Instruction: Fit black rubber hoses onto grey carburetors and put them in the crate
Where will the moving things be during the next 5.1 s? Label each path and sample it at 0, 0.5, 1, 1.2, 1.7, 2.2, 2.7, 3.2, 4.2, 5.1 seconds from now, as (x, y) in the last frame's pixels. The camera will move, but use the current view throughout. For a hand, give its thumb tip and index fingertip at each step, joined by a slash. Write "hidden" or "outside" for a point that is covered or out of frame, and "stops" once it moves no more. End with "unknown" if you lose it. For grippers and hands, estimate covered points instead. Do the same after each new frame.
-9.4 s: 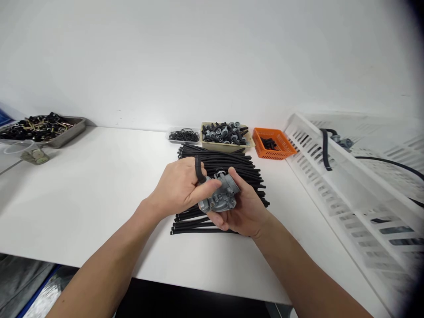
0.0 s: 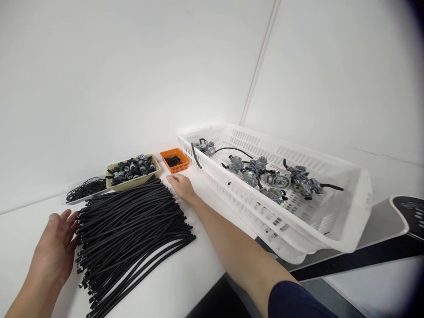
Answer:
grey metal carburetor: hidden outside outside outside outside outside outside (119, 197) (159, 181) (156, 182)
right hand: (167, 176)/(166, 182) (159, 176)/(150, 184) (165, 176)/(157, 182) (166, 176)/(159, 181) (166, 177)/(159, 182) (166, 177)/(159, 182) (164, 172)/(162, 175) (145, 191)/(116, 191) (169, 161)/(148, 175) (166, 163)/(149, 176)

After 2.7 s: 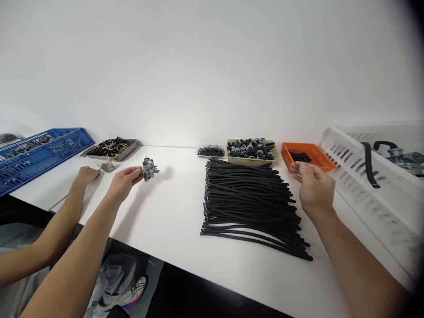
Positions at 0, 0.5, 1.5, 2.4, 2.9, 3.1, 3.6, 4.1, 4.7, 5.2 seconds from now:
grey metal carburetor: (149, 169) (273, 163) (301, 168) (294, 167) (280, 170) (274, 172) (266, 174) (264, 176) (262, 178) (258, 183)
short black rubber hose with metal cap: hidden hidden hidden hidden (238, 168) (238, 169) (240, 173) (240, 174) (238, 178) (236, 182)
left hand: (145, 169)/(142, 169) (267, 151)/(268, 155) (229, 153)/(233, 154) (233, 147)/(234, 145) (236, 169)/(228, 166) (237, 172)/(228, 168) (237, 176)/(230, 171) (239, 177)/(233, 173) (242, 180)/(241, 175) (242, 181)/(238, 181)
right hand: (299, 162)/(291, 164) (317, 169)/(262, 157) (333, 150)/(291, 155) (324, 151)/(289, 158) (297, 159)/(277, 160) (283, 167)/(270, 161) (266, 177)/(265, 163) (259, 184)/(267, 163) (253, 188)/(262, 166) (248, 194)/(256, 169)

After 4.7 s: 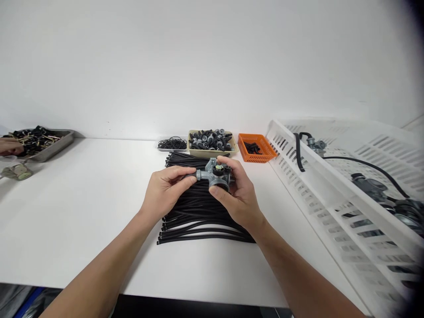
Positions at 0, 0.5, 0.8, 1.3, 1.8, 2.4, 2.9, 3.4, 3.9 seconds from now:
grey metal carburetor: (217, 174) (213, 180) (208, 186) (212, 178) stops
short black rubber hose with metal cap: (194, 176) (192, 180) (189, 183) (192, 179) (188, 181) (187, 175) (186, 178) (188, 176) (187, 174)
left hand: (197, 177)/(197, 171) (197, 179)/(194, 178) (194, 178)/(190, 182) (196, 180)/(194, 176) (198, 183)/(198, 175) (200, 179)/(197, 177) (201, 183)/(197, 172) (202, 183)/(197, 173) (202, 178)/(193, 181)
right hand: (209, 185)/(216, 160) (203, 194)/(210, 165) (197, 201)/(204, 169) (205, 188)/(211, 163) (210, 181)/(212, 162) (212, 179)/(208, 164) (213, 180)/(212, 161) (215, 176)/(211, 162) (210, 182)/(213, 162)

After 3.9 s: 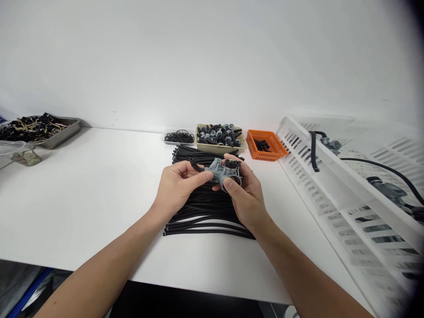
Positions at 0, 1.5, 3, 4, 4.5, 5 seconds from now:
left hand: (213, 172)/(203, 175) (215, 175)/(206, 171) (210, 174)/(207, 159) (210, 167)/(202, 169) (211, 175)/(206, 165) (212, 174)/(208, 169)
right hand: (223, 177)/(225, 156) (228, 170)/(217, 162) (232, 165)/(216, 163) (212, 186)/(223, 159) (224, 173)/(222, 159) (225, 172)/(220, 164)

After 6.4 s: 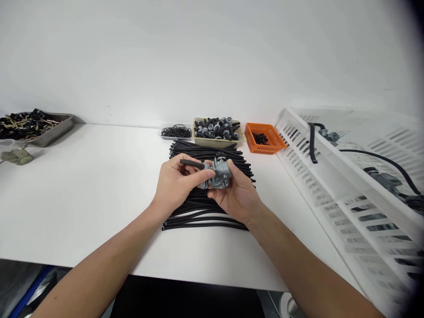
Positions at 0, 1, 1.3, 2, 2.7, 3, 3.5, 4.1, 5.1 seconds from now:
short black rubber hose with metal cap: (194, 164) (200, 160) (203, 161) (197, 163) (205, 160) (202, 164) (202, 158) (205, 162) (204, 157)
left hand: (215, 170)/(200, 168) (212, 173)/(205, 152) (210, 174)/(204, 145) (210, 174)/(203, 144) (209, 172)/(195, 134) (209, 173)/(200, 136) (209, 172)/(200, 139) (209, 172)/(200, 137) (212, 172)/(202, 141)

